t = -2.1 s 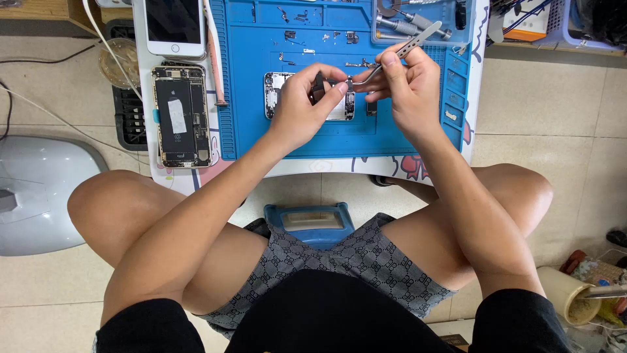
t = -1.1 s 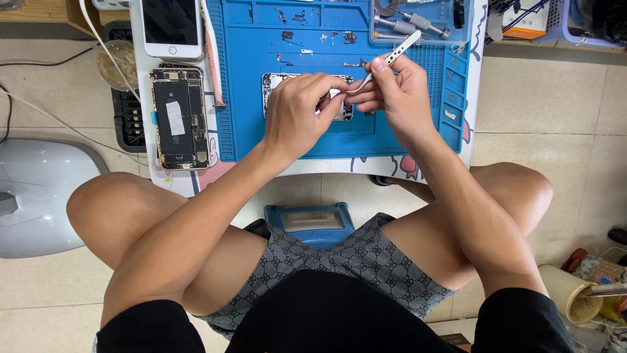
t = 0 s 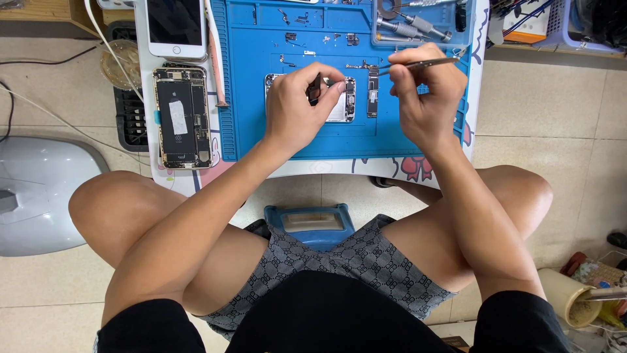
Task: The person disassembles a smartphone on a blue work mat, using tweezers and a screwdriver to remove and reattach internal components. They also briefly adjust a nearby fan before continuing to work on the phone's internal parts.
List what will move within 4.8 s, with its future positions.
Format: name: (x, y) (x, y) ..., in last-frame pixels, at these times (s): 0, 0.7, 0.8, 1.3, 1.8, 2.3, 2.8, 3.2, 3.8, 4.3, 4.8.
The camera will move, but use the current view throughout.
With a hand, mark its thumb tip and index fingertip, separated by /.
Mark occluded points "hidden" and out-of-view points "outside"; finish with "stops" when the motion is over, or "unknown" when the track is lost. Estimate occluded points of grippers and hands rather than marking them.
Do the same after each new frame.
curved metal tweezers: (419, 64) (390, 96) (390, 95) (390, 94) (388, 95) (436, 68) (416, 138) (415, 139) (415, 140) (419, 135) (411, 114)
small black phone speaker module: (315, 88) (312, 84) (312, 83) (314, 85) (314, 85) (320, 81) (322, 81) (324, 84) (328, 84) (341, 91) (363, 133)
left hand: (343, 82)/(342, 83) (344, 79)/(344, 78) (343, 79)/(343, 78) (345, 80)/(344, 81) (345, 81)/(345, 83) (340, 83)/(347, 69) (325, 87)/(344, 74) (328, 89)/(345, 76) (333, 91)/(345, 71) (343, 104)/(346, 74) (367, 130)/(372, 95)
right hand: (399, 66)/(390, 62) (368, 90)/(364, 86) (368, 88)/(365, 84) (367, 89)/(364, 86) (366, 89)/(365, 88) (415, 66)/(409, 65) (404, 135)/(399, 136) (403, 138)/(398, 137) (401, 139)/(398, 138) (405, 135)/(402, 133) (393, 116)/(386, 111)

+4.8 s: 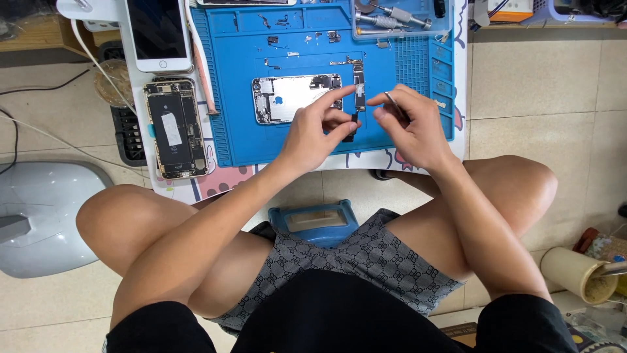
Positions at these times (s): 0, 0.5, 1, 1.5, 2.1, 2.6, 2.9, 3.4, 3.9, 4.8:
curved metal tweezers: (395, 104) (379, 91) (373, 83) (370, 84) (369, 84) (379, 75) (406, 66) (416, 106) (397, 112) (398, 111)
left hand: (354, 124)/(356, 89) (360, 126)/(355, 84) (341, 135)/(343, 116) (335, 135)/(341, 119) (335, 135)/(339, 120) (335, 133)/(346, 113) (328, 131)/(361, 113) (334, 134)/(356, 121) stops
right hand: (378, 108)/(370, 103) (363, 106)/(360, 106) (362, 101)/(361, 99) (361, 100)/(363, 98) (362, 100)/(363, 98) (368, 89)/(373, 90) (395, 67)/(385, 76) (399, 108)/(396, 105) (384, 110)/(380, 111) (385, 109)/(380, 111)

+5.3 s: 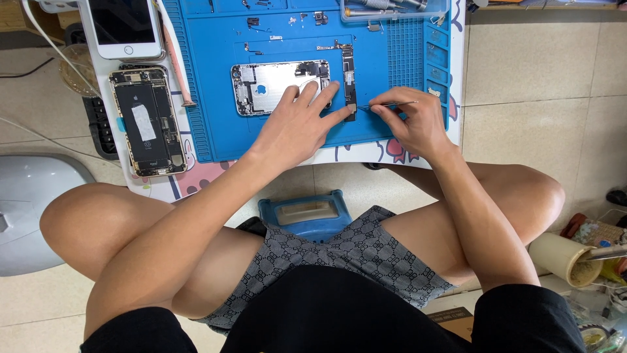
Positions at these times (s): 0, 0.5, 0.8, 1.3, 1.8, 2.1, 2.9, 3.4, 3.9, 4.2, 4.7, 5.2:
curved metal tweezers: (388, 105) (390, 101) (393, 100) (399, 95) (377, 72) (343, 67) (354, 64) (357, 65) (351, 71) (350, 72) (351, 74) (347, 78)
left hand: (325, 127)/(348, 112) (325, 127)/(349, 112) (326, 127)/(347, 104) (328, 126)/(340, 97) (319, 115)/(313, 72) (319, 114)/(312, 72) (315, 88)/(309, 62) (314, 77)/(313, 72) (319, 73)/(320, 65) (321, 74)/(320, 66) (321, 77)/(325, 77) (313, 74)/(319, 76)
right hand: (375, 102)/(370, 103) (378, 99)/(373, 102) (379, 98)/(374, 101) (381, 97)/(376, 97) (357, 72)/(353, 72) (332, 69)/(332, 67) (336, 65)/(334, 68) (339, 65)/(335, 67) (333, 70)/(330, 65) (330, 72)/(331, 70) (333, 74)/(331, 76) (328, 78)/(326, 78)

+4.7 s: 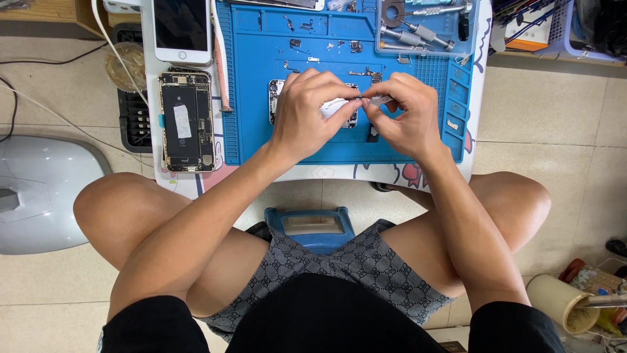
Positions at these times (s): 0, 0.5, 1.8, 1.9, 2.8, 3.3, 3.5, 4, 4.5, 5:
curved metal tweezers: (382, 99) (369, 102) (395, 80) (397, 80) (409, 75) (464, 65) (459, 68) (452, 80) (440, 101) (426, 100)
left hand: (355, 99)/(359, 99) (349, 95)/(355, 97) (278, 21)/(275, 22) (275, 22)/(273, 21) (262, 31)/(272, 37) (289, 35)/(291, 29) (338, 86)/(335, 79) (346, 123)/(351, 101) (347, 122)/(350, 96) (343, 122)/(347, 101)
right hand: (366, 97)/(364, 98) (361, 100)/(359, 100) (385, 79)/(383, 76) (386, 81)/(384, 78) (390, 76)/(388, 76) (453, 54)/(426, 68) (445, 60)/(425, 79) (421, 76)/(424, 81) (421, 107)/(427, 84) (428, 117)/(424, 93)

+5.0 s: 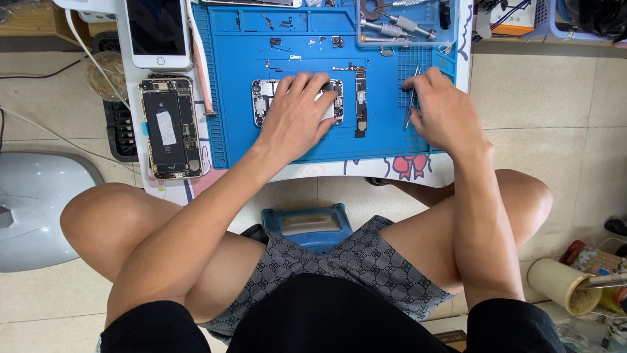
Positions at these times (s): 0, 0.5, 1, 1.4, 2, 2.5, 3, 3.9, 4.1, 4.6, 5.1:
silver precision screwdriver: (408, 24) (408, 24) (408, 24) (405, 24) (419, 17) (380, 68) (369, 55) (357, 64) (357, 65) (351, 71) (342, 68)
left hand: (330, 120)/(333, 99) (332, 120)/(332, 92) (336, 119)/(332, 90) (336, 120)/(329, 87) (341, 125)/(331, 84) (336, 126)/(331, 85) (336, 126)/(331, 85) (338, 125)/(331, 84) stops
right hand: (414, 110)/(409, 86) (413, 110)/(409, 85) (426, 49)/(426, 41) (407, 24)/(410, 14) (419, 21)/(426, 11) (363, 71)/(362, 70) (352, 64)/(357, 63) (342, 73)/(343, 70) (341, 74)/(343, 69) (337, 76)/(343, 75) (334, 64)/(347, 64)

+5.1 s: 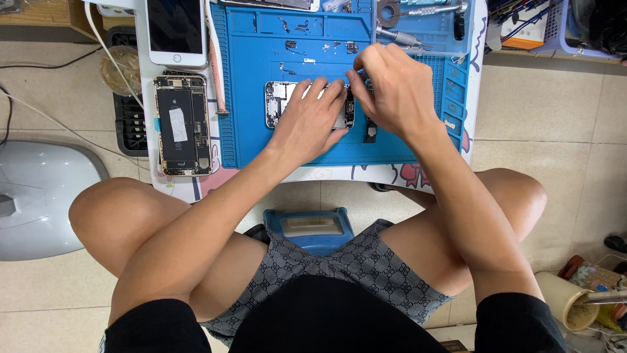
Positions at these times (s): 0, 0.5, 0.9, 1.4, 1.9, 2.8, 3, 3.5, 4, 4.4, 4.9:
silver precision screwdriver: (359, 74) (354, 77) (354, 80) (355, 80) (354, 81) (354, 82) (354, 82) (366, 75) (367, 74) (378, 69) (385, 70)
left hand: (348, 130)/(339, 88) (348, 128)/(340, 91) (348, 129)/(342, 91) (348, 129)/(342, 92) (347, 129)/(343, 92) (347, 128)/(342, 92) (347, 129)/(342, 92) (347, 129)/(343, 90) (347, 129)/(343, 91) (348, 130)/(344, 92) (345, 103)/(343, 88)
right hand: (350, 69)/(363, 70) (357, 70)/(351, 60) (360, 64)/(355, 59) (363, 75)/(356, 60) (359, 66)/(355, 59) (362, 74)/(355, 59) (356, 65)/(354, 58) (354, 81)/(359, 58) (358, 82)/(360, 59) (362, 79)/(371, 53) (365, 82)/(382, 51)

